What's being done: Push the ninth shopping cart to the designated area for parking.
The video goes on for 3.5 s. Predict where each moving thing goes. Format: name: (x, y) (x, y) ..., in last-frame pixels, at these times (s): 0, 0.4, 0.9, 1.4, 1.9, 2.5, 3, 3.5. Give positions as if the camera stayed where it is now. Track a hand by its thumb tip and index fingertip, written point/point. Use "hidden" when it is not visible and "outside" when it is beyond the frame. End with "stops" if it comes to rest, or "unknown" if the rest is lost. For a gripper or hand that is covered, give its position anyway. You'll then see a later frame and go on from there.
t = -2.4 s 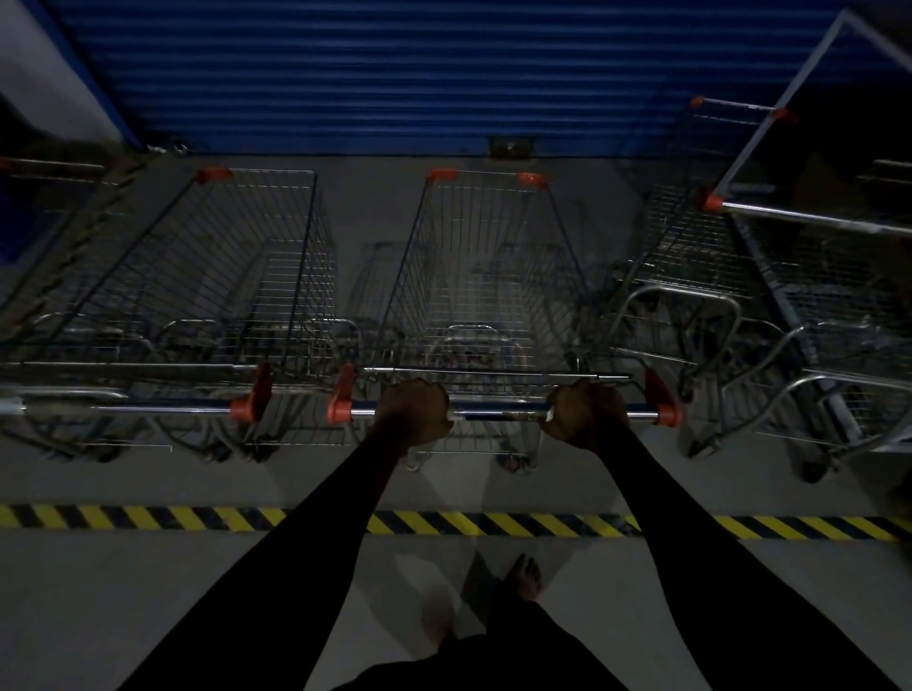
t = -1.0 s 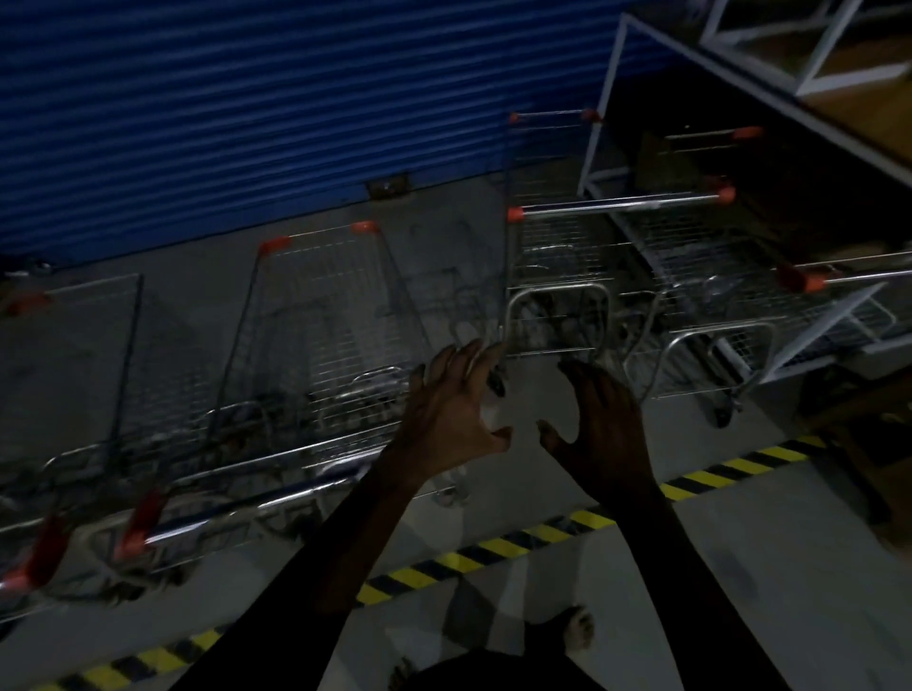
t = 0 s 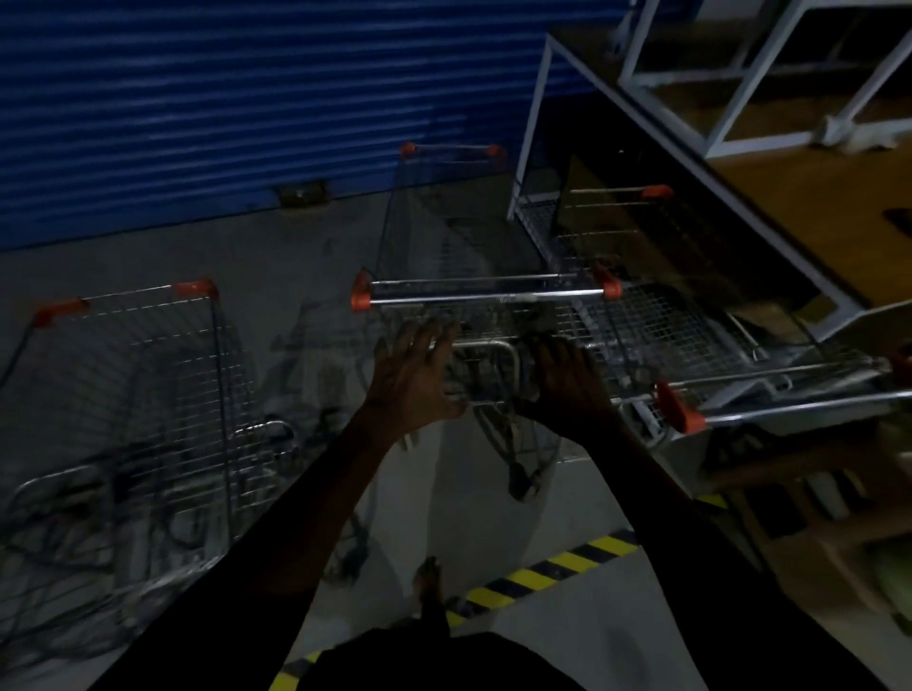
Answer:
wire shopping cart with orange corners: (463, 256) (459, 266) (448, 260) (440, 228) (404, 226) (382, 270) (407, 316) (427, 368)
left hand: (464, 411)/(450, 322) (462, 340)/(458, 283) (443, 295)/(430, 292) (419, 240)/(408, 237) (378, 239)/(366, 235) (384, 317)/(359, 314) (400, 426)/(379, 418) (418, 570)/(394, 552)
right hand: (513, 408)/(528, 349) (529, 350)/(529, 291) unknown

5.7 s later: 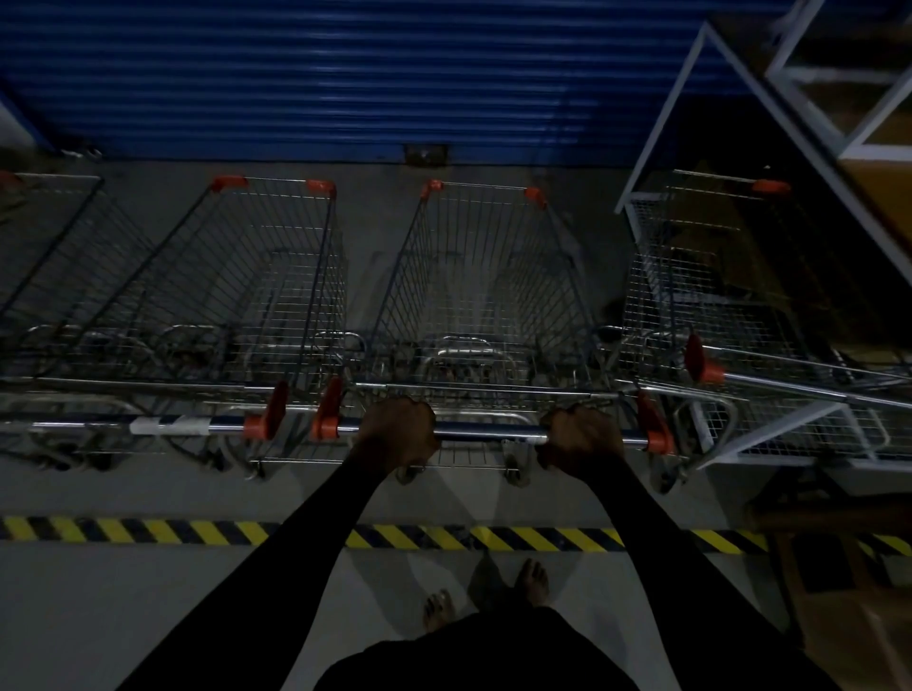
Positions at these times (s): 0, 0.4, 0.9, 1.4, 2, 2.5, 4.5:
wire shopping cart with one orange front corner: (748, 306) (748, 306) (748, 306) (748, 306) (695, 310) (674, 276) (647, 268)
left hand: (435, 440)/(420, 429) (451, 453)/(440, 408) (582, 431)/(563, 360) (820, 430)/(799, 355) (806, 407)/(779, 380) (747, 343)/(719, 343) (719, 341)/(701, 338)
right hand: (533, 481)/(559, 454) (529, 459)/(539, 428) (575, 432)/(592, 388) (827, 425)/(837, 383) (893, 429)/(904, 403) (847, 358)/(865, 350) (841, 345)/(855, 337)

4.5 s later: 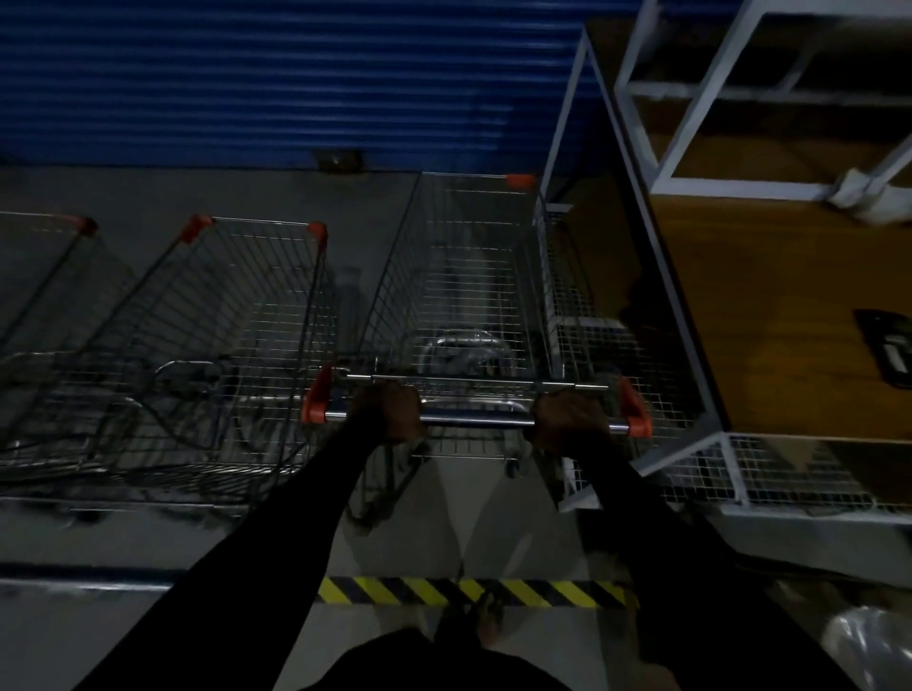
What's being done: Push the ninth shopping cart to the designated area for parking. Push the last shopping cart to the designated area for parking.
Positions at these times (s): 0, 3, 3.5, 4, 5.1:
wire shopping cart with one orange front corner: (473, 306) (493, 483) (482, 513) (398, 615) (398, 615)
left hand: (414, 429)/(401, 423) (433, 592)/(409, 569) (443, 601)/(424, 562) (367, 617)/(340, 556) outside
right hand: (546, 438)/(555, 431) (569, 594)/(582, 574) (540, 622)/(562, 588) (405, 596)/(423, 541) outside

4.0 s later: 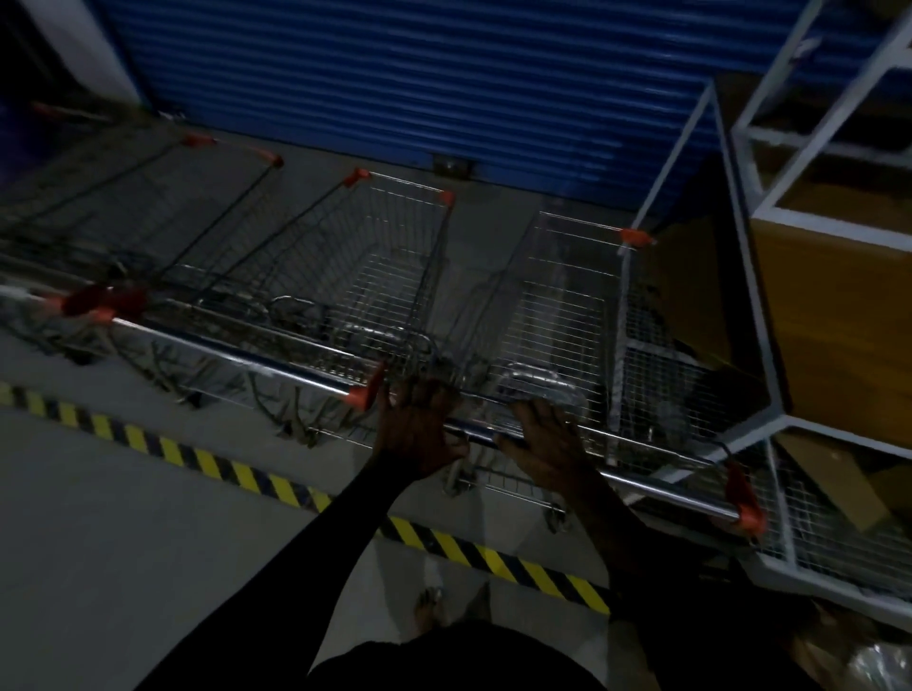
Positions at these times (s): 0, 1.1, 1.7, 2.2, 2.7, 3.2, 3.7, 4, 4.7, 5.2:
left hand: (465, 442)/(453, 397) (130, 429)/(18, 388) outside outside outside outside outside outside outside outside
right hand: (496, 438)/(510, 416) (162, 408)/(173, 344) (33, 414)/(26, 316) (51, 414)/(46, 322) outside outside outside outside outside outside

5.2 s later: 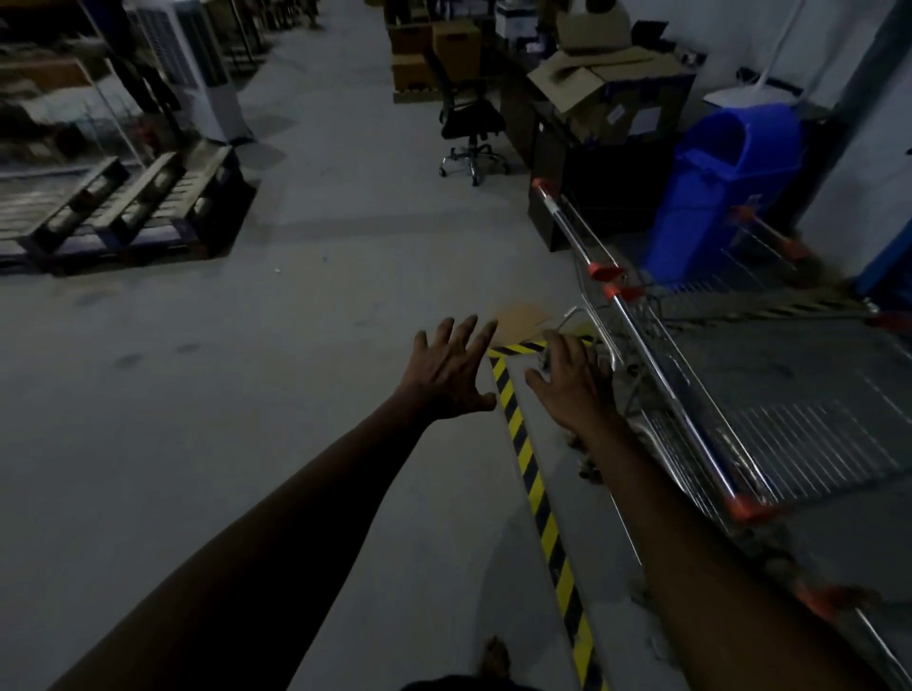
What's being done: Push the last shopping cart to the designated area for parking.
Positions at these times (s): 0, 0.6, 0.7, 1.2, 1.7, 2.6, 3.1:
wire shopping cart with white handle label: (677, 271) (677, 271) (677, 271) (677, 271) (616, 195) (625, 198) (625, 198)
left hand: (498, 396)/(489, 314) (498, 254)/(506, 204) (501, 240)/(514, 194) (526, 213)/(550, 179) (538, 211)/(558, 208) (555, 216)/(558, 215) (555, 218)/(560, 217)
right hand: (528, 371)/(549, 333) (535, 242)/(558, 236) (536, 232)/(562, 226) (555, 231)/(578, 222) (562, 245)/(591, 248) (569, 243)/(580, 254) (570, 247)/(584, 256)

